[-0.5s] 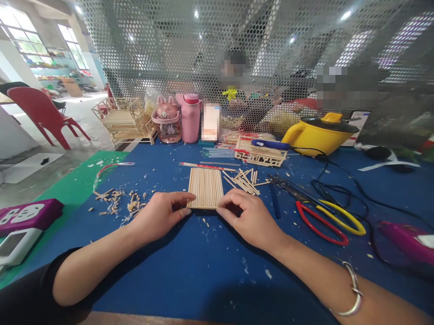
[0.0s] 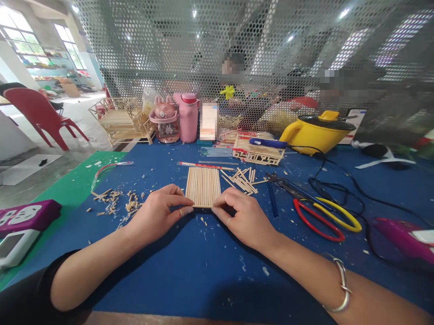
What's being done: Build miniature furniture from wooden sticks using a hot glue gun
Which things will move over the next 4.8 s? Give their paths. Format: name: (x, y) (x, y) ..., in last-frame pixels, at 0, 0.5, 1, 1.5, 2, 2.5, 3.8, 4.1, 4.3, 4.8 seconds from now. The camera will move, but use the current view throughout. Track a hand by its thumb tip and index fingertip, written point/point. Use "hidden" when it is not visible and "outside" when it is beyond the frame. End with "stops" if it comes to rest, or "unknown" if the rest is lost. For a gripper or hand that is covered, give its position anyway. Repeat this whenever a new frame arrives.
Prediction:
short wooden stick: (202, 207) (205, 207) (205, 208) (205, 207) (179, 179) hidden (183, 187) stops
long wooden stick: hidden hidden hidden (238, 189) (235, 188) (241, 176) (208, 208) (208, 207) (208, 202) (246, 160)
left hand: (191, 206)/(195, 205) (190, 205)/(193, 205) (192, 206)/(194, 206) (193, 207)/(194, 207) (173, 184)/(172, 185) (192, 206)/(190, 187) (192, 207)/(188, 209) (193, 207)/(188, 205) (191, 189)/(188, 191) (204, 194)/(207, 194)
right hand: (216, 207)/(215, 210) (234, 208)/(226, 204) (219, 211)/(220, 202) (259, 178)/(255, 178) (248, 194)/(250, 199) (261, 186)/(260, 191) (232, 208)/(225, 211) (233, 207)/(224, 210) (232, 205)/(227, 209) (250, 178)/(250, 177)

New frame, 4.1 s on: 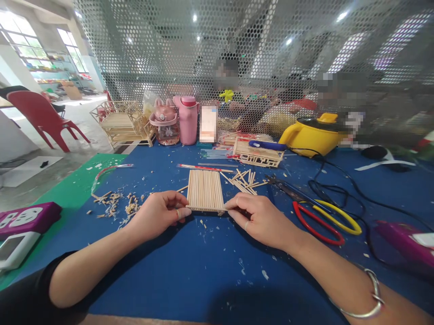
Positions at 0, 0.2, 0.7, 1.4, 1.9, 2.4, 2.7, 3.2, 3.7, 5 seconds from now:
wooden stick platform with legs: (205, 190) (205, 191) (203, 188) (213, 195) (215, 197) (214, 195) (215, 195) (215, 196) (214, 192) (210, 185)
long wooden stick: (207, 209) (207, 204) (245, 163) (209, 209) (213, 209) (212, 209) (212, 209) (214, 210) (212, 205) (210, 196)
left hand: (192, 209)/(187, 208) (190, 191)/(188, 193) (203, 196)/(206, 196) (189, 205)/(191, 199) (192, 204)/(194, 202) (188, 203)/(188, 201) (189, 203)/(190, 202) (189, 203)/(191, 201) (190, 200)/(190, 198) (182, 189)/(182, 193)
right hand: (232, 210)/(223, 213) (231, 207)/(225, 211) (249, 180)/(248, 180) (232, 211)/(227, 216) (239, 220)/(241, 224) (242, 216)/(243, 224) (243, 218)/(242, 222) (243, 218)/(244, 222) (239, 207)/(242, 210) (239, 191)/(242, 196)

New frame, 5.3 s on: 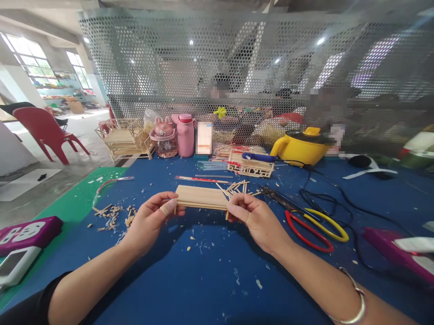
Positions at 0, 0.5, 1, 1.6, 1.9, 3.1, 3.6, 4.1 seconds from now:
wooden stick platform with legs: (203, 197) (202, 197) (200, 198) (165, 164) (178, 171) (178, 166) (192, 177) (168, 162)
long wooden stick: (202, 207) (202, 209) (203, 209) (167, 168) (178, 178) hidden hidden hidden
left hand: (177, 198)/(177, 197) (179, 201)/(181, 196) (182, 204)/(182, 205) (139, 170)/(140, 173) (150, 178)/(149, 180) (146, 180)/(148, 180) (159, 191)/(165, 196) (135, 177)/(138, 177)
right hand: (227, 205)/(231, 208) (226, 207)/(230, 210) (227, 204)/(230, 208) (204, 206)/(202, 199) (189, 182)/(195, 179) (233, 157)/(237, 177) (178, 184)/(167, 197) (252, 202)/(259, 218)

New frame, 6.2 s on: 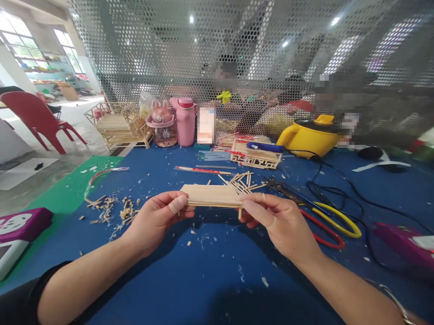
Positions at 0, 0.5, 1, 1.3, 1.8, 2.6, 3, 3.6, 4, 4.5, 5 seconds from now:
wooden stick platform with legs: (212, 195) (211, 182) (214, 194) (212, 196) (210, 193) (207, 185) (208, 213) (207, 219) stops
long wooden stick: (214, 205) (212, 204) (214, 199) (212, 196) (210, 198) (216, 205) (267, 248) (258, 279) (250, 278) (252, 263) (215, 218)
left hand: (189, 196)/(189, 199) (189, 212)/(189, 201) (186, 197)/(191, 189) (181, 193)/(190, 188) (182, 193)/(187, 184) (179, 192)/(183, 184) (179, 189)/(187, 190) (221, 200)/(220, 188) (222, 196)/(225, 201) (169, 146)/(167, 157) (192, 241)/(191, 225)
right hand: (242, 200)/(236, 204) (243, 201)/(241, 201) (245, 193)/(241, 198) (244, 196)/(242, 200) (243, 197)/(241, 201) (245, 195)/(246, 200) (272, 199)/(272, 207) (257, 225)/(261, 231) (250, 234)/(258, 241) (249, 227)/(259, 234) (242, 207)/(248, 212)

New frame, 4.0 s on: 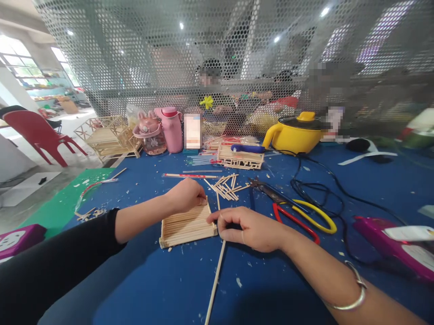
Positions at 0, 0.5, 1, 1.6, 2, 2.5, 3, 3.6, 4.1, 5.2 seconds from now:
wooden stick platform with legs: (188, 225) (188, 225) (187, 221) (189, 222) (189, 224) (189, 224) (189, 225) (190, 225) (190, 225) (183, 203)
long wooden stick: (216, 278) (219, 263) (190, 222) (185, 229) (188, 237) (188, 239) (192, 203) (192, 206) (191, 204) (184, 201)
left hand: (203, 200)/(206, 204) (150, 155)/(150, 166) (169, 246)/(170, 231) (168, 241)/(170, 234) (165, 237)/(171, 238) (165, 237)/(171, 236) (164, 245)/(164, 234) (172, 204)/(175, 205) (170, 204)/(174, 206) (157, 200)/(156, 198)
right hand: (221, 236)/(227, 242) (219, 229)/(229, 235) (214, 210)/(220, 215) (208, 223)/(211, 224) (223, 231)/(210, 226) (214, 243)/(213, 248) (217, 201)/(215, 206) (216, 206)/(212, 209) (215, 203)/(216, 205) (213, 205)/(211, 201)

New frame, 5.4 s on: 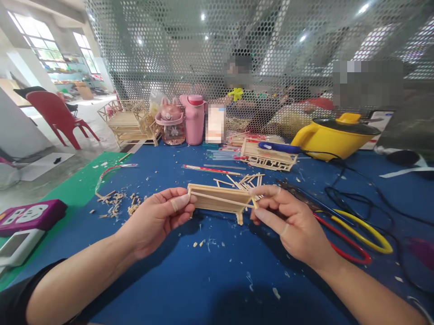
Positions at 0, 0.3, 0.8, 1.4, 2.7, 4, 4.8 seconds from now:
long wooden stick: (220, 200) (223, 205) (222, 208) (225, 209) (222, 214) stops
left hand: (188, 198)/(188, 192) (189, 202)/(195, 201) (193, 202)/(197, 207) (198, 207)/(199, 211) (202, 215)/(196, 217) (201, 214)/(198, 222) (195, 204)/(198, 209)
right hand: (256, 207)/(250, 195) (259, 211)/(251, 200) (259, 214)/(253, 213) (259, 212)/(256, 209) (249, 208)/(256, 202) (252, 209)/(257, 199) (253, 207)/(253, 196)

